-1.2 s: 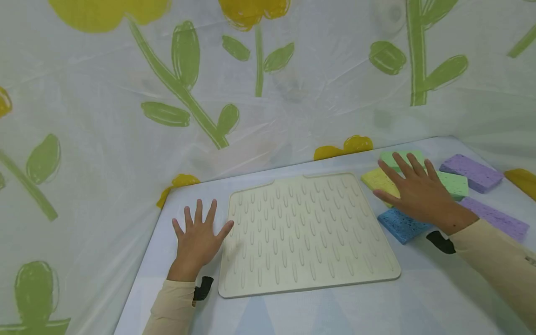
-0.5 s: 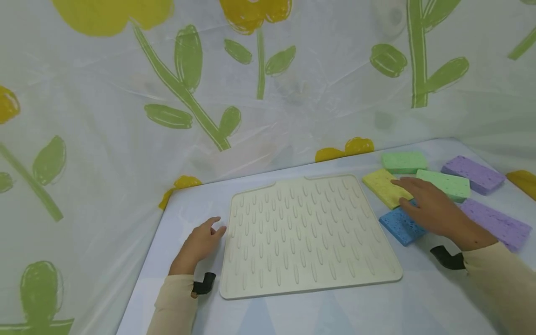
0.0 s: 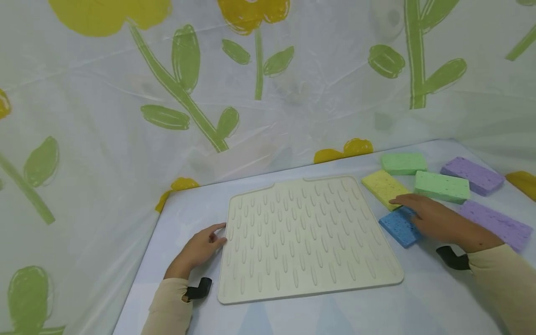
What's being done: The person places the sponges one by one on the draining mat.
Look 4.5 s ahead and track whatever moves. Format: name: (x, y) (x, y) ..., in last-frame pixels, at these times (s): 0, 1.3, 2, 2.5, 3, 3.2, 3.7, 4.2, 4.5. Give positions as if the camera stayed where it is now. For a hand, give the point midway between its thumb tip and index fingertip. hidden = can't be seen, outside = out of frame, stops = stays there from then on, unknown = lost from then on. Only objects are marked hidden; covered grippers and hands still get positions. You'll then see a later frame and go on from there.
blue sponge: (403, 227) (400, 228) (395, 220) (386, 216) (381, 215) (377, 213) (359, 211) (345, 209) (335, 207)
right hand: (400, 210) (403, 226) (393, 219) (384, 217) (378, 217) (373, 215) (355, 214) (343, 211) (333, 209)

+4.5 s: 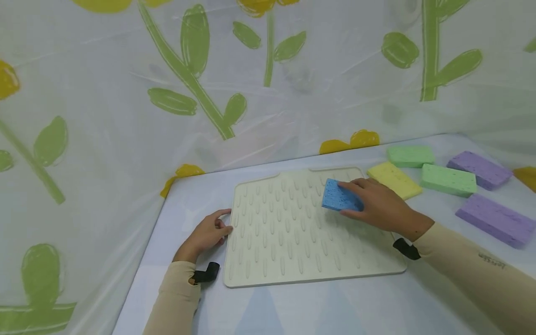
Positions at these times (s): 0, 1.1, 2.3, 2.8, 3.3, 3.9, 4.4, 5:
blue sponge: (343, 196) (294, 190) (267, 198) (258, 198) (253, 199) (254, 200) (255, 199) (259, 198)
right hand: (339, 198) (290, 193) (264, 200) (255, 200) (250, 201) (249, 202) (255, 200) (273, 189)

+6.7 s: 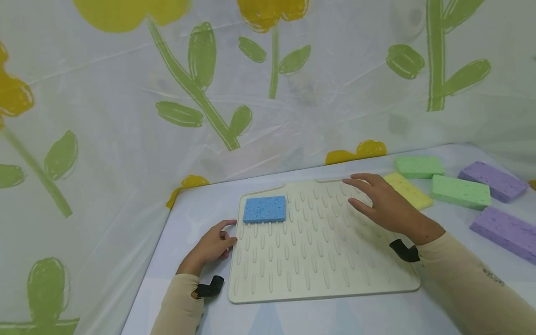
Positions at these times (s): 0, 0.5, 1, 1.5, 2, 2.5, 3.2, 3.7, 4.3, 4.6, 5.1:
yellow sponge: (408, 191) (408, 191) (408, 191) (408, 191) (394, 186) (394, 186) (393, 186) (390, 186) (386, 184) (379, 182) (370, 179)
right hand: (346, 192) (358, 187) (371, 183) (381, 184) (389, 190) (390, 192) (392, 191) (394, 189) (388, 185) (380, 184) (371, 182)

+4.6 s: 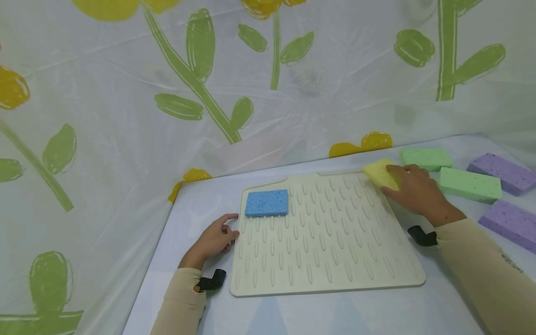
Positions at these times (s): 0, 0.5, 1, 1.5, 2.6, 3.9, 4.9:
yellow sponge: (384, 176) (376, 173) (369, 175) (361, 179) (341, 191) (323, 196) (310, 201)
right hand: (385, 177) (376, 176) (369, 180) (362, 184) (343, 197) (324, 202) (311, 206)

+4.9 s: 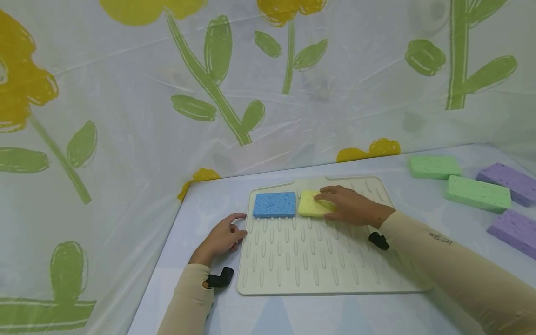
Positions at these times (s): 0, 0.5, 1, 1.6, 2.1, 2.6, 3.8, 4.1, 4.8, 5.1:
right hand: (319, 209) (317, 209) (316, 208) (316, 207) (318, 207) (336, 200) (386, 186) (400, 181) (427, 176) (438, 177)

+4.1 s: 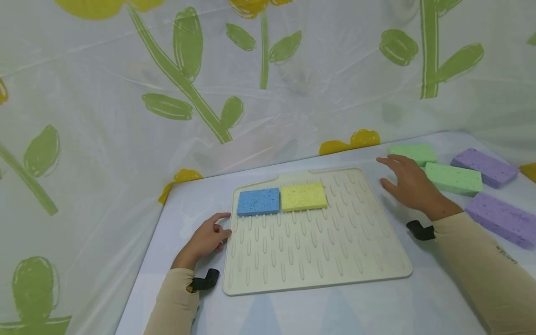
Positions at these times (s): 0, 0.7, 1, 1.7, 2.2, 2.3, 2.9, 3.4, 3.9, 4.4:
green sponge: (453, 179) (453, 179) (453, 179) (453, 179) (442, 175) (442, 176) (438, 177) (427, 175) (416, 176) (404, 177)
right hand: (379, 171) (405, 165) (416, 165) (432, 169) (436, 173) (437, 174) (436, 176) (424, 175) (412, 175) (399, 177)

